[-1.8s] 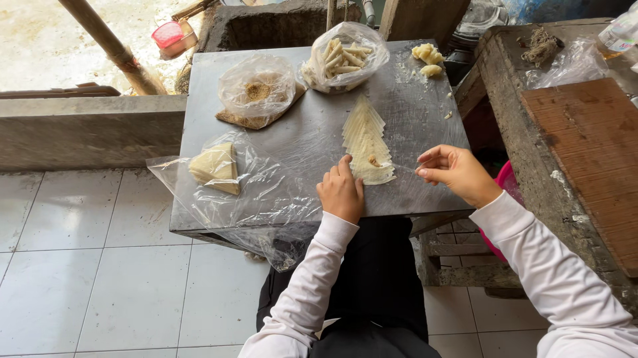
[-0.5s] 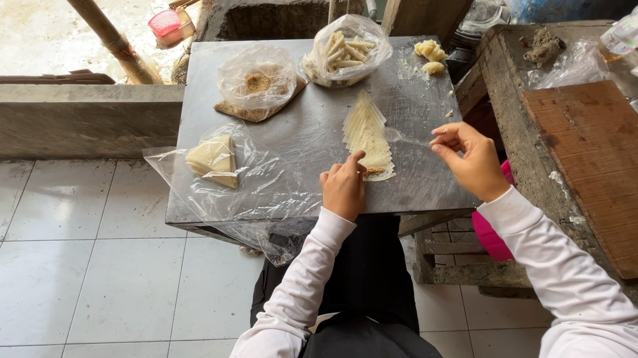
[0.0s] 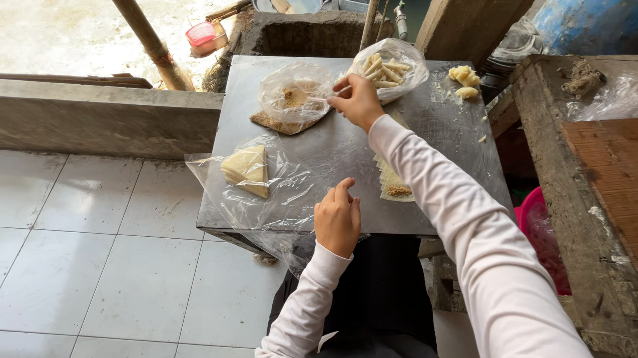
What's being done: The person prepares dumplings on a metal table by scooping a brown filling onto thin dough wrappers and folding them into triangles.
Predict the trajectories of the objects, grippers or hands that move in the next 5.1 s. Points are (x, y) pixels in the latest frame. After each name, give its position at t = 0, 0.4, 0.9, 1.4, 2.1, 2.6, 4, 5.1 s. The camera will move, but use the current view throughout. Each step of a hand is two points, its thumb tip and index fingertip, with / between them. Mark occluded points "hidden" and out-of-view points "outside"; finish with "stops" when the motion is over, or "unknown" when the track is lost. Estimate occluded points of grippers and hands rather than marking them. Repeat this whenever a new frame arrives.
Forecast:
thin triangular dough wrapper: (396, 182) (396, 182) (396, 182) (396, 182) (406, 182) (404, 177) (401, 170) (399, 169)
left hand: (356, 199)/(351, 181) (382, 198)/(376, 176) (388, 194)/(379, 169) (390, 199)/(375, 170) (396, 201)/(395, 166) (403, 197)/(407, 170) (401, 183)/(394, 161) (397, 185)/(395, 161)
right hand: (329, 100)/(336, 91) (418, 126)/(412, 120) (421, 195)/(429, 182) (423, 196)/(429, 181) (421, 193)/(426, 179) (411, 198)/(418, 178) (405, 185)/(410, 161) (407, 184)/(410, 162)

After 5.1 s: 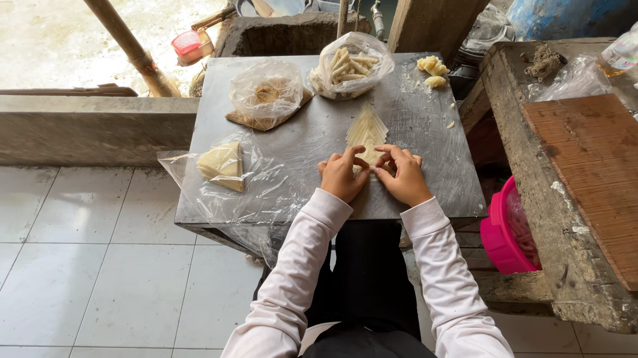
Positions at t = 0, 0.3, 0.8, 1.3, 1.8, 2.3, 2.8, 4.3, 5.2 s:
thin triangular dough wrapper: (369, 157) (369, 159) (368, 158) (370, 160) (370, 161) (371, 158) (368, 156) (366, 146) (360, 146)
left hand: (366, 172)/(363, 149) (366, 173)/(362, 150) (364, 171)/(363, 151) (363, 171)/(362, 150) (366, 171)/(363, 152) (366, 169)/(364, 149) (363, 168)/(362, 146) (361, 161)/(361, 137) (366, 169)/(347, 127)
right hand: (375, 170)/(376, 149) (376, 169)/(376, 152) (372, 172)/(373, 153) (375, 168)/(375, 155) (375, 168)/(376, 155) (376, 166)/(377, 153) (374, 164)/(374, 151) (370, 155)/(369, 135) (364, 144)/(370, 120)

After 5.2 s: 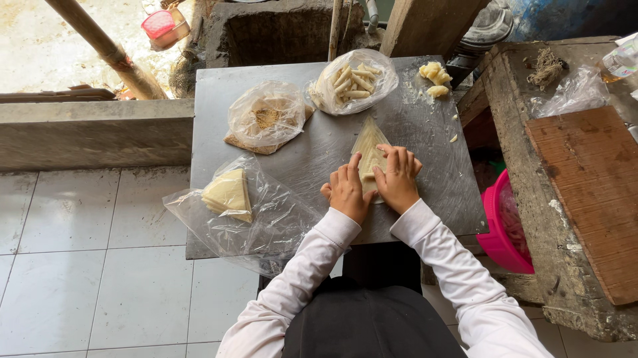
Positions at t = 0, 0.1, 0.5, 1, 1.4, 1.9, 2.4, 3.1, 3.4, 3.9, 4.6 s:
small clear plastic spoon: hidden hidden hidden hidden hidden (285, 117) (284, 119) (287, 124) (287, 122) (314, 125) (395, 188)
thin triangular dough wrapper: (370, 173) (370, 169) (373, 164) (382, 107) hidden hidden hidden hidden hidden hidden hidden
left hand: (376, 195)/(356, 155) (376, 195)/(357, 155) (377, 195)/(356, 155) (374, 197)/(359, 158) (365, 196)/(364, 173) (343, 207)/(347, 192) (343, 206)/(348, 191) (346, 205)/(347, 191) (347, 206)/(347, 191) (355, 206)/(349, 186) (363, 199)/(358, 178)
right hand: (373, 170)/(379, 147) (371, 161)/(379, 137) (373, 164)/(372, 141) (389, 105)/(386, 96) (323, 94)/(327, 91) (297, 122)/(297, 118) (300, 122)/(300, 119) (304, 125)/(303, 125) (303, 124)/(303, 123) (342, 130)/(338, 129) (418, 190)/(413, 188)

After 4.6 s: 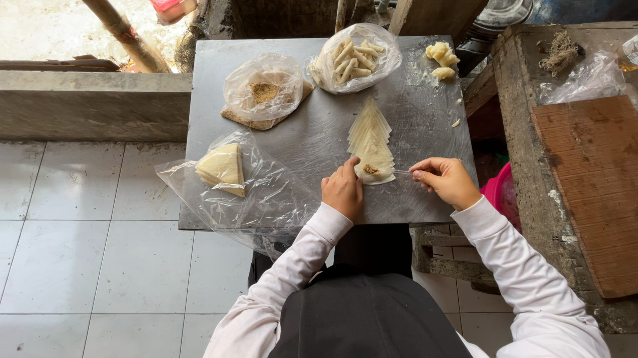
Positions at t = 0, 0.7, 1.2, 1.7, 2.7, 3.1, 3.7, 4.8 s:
small clear plastic spoon: (393, 171) (392, 177) (395, 179) (401, 173) (399, 176) (403, 149) (278, 87) hidden
left hand: (359, 180)/(356, 159) (355, 175)/(346, 153) (352, 177)/(349, 153) (354, 179)/(346, 151) (360, 178)/(342, 146) (361, 178)/(343, 145) (362, 179)/(346, 149) (365, 178)/(362, 153)
right hand: (416, 173)/(411, 171) (418, 181)/(413, 176) (428, 187)/(419, 181) (432, 180)/(424, 174) (430, 181)/(424, 176) (425, 158)/(426, 154) (291, 88)/(294, 85) (388, 181)/(396, 176)

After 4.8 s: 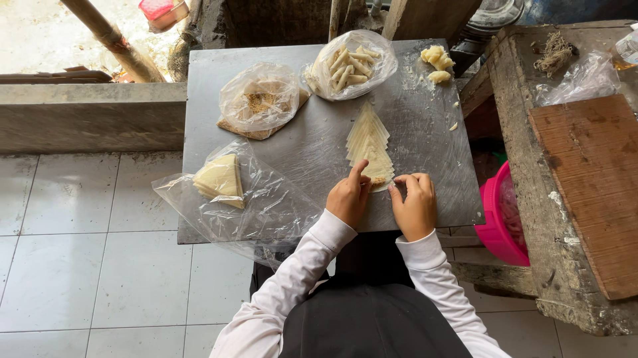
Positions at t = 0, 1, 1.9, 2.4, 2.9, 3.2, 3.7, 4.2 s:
left hand: (368, 184)/(363, 160) (370, 189)/(379, 167) (372, 176)/(378, 161) (372, 171)/(369, 154) (370, 175)/(375, 160) (378, 169)/(364, 159) (370, 167)/(364, 157) (368, 170)/(368, 156)
right hand: (390, 187)/(398, 182) (382, 183)/(382, 178) (380, 178)/(383, 172) (376, 172)/(382, 170) (380, 176)/(382, 169) (376, 169)/(385, 167) (377, 165)/(383, 163) (377, 167)/(380, 162)

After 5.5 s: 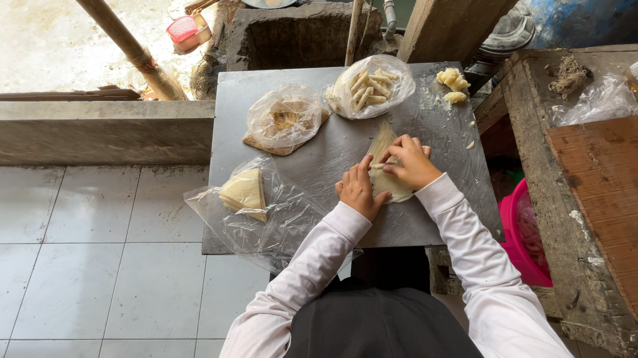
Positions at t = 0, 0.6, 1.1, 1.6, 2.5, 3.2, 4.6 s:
small clear plastic spoon: hidden hidden (289, 119) (308, 129) (407, 189) (421, 192) hidden
left hand: (389, 197)/(369, 155) (388, 198)/(370, 169) (383, 192)/(372, 180) (382, 199)/(370, 181) (373, 197)/(367, 172) (373, 195)/(368, 170) (381, 195)/(382, 171)
right hand: (384, 171)/(384, 161) (320, 105)/(330, 106) (301, 123)/(303, 119) (328, 133)/(328, 133) (425, 193)/(423, 189) (446, 195)/(442, 190) (412, 197)/(420, 194)

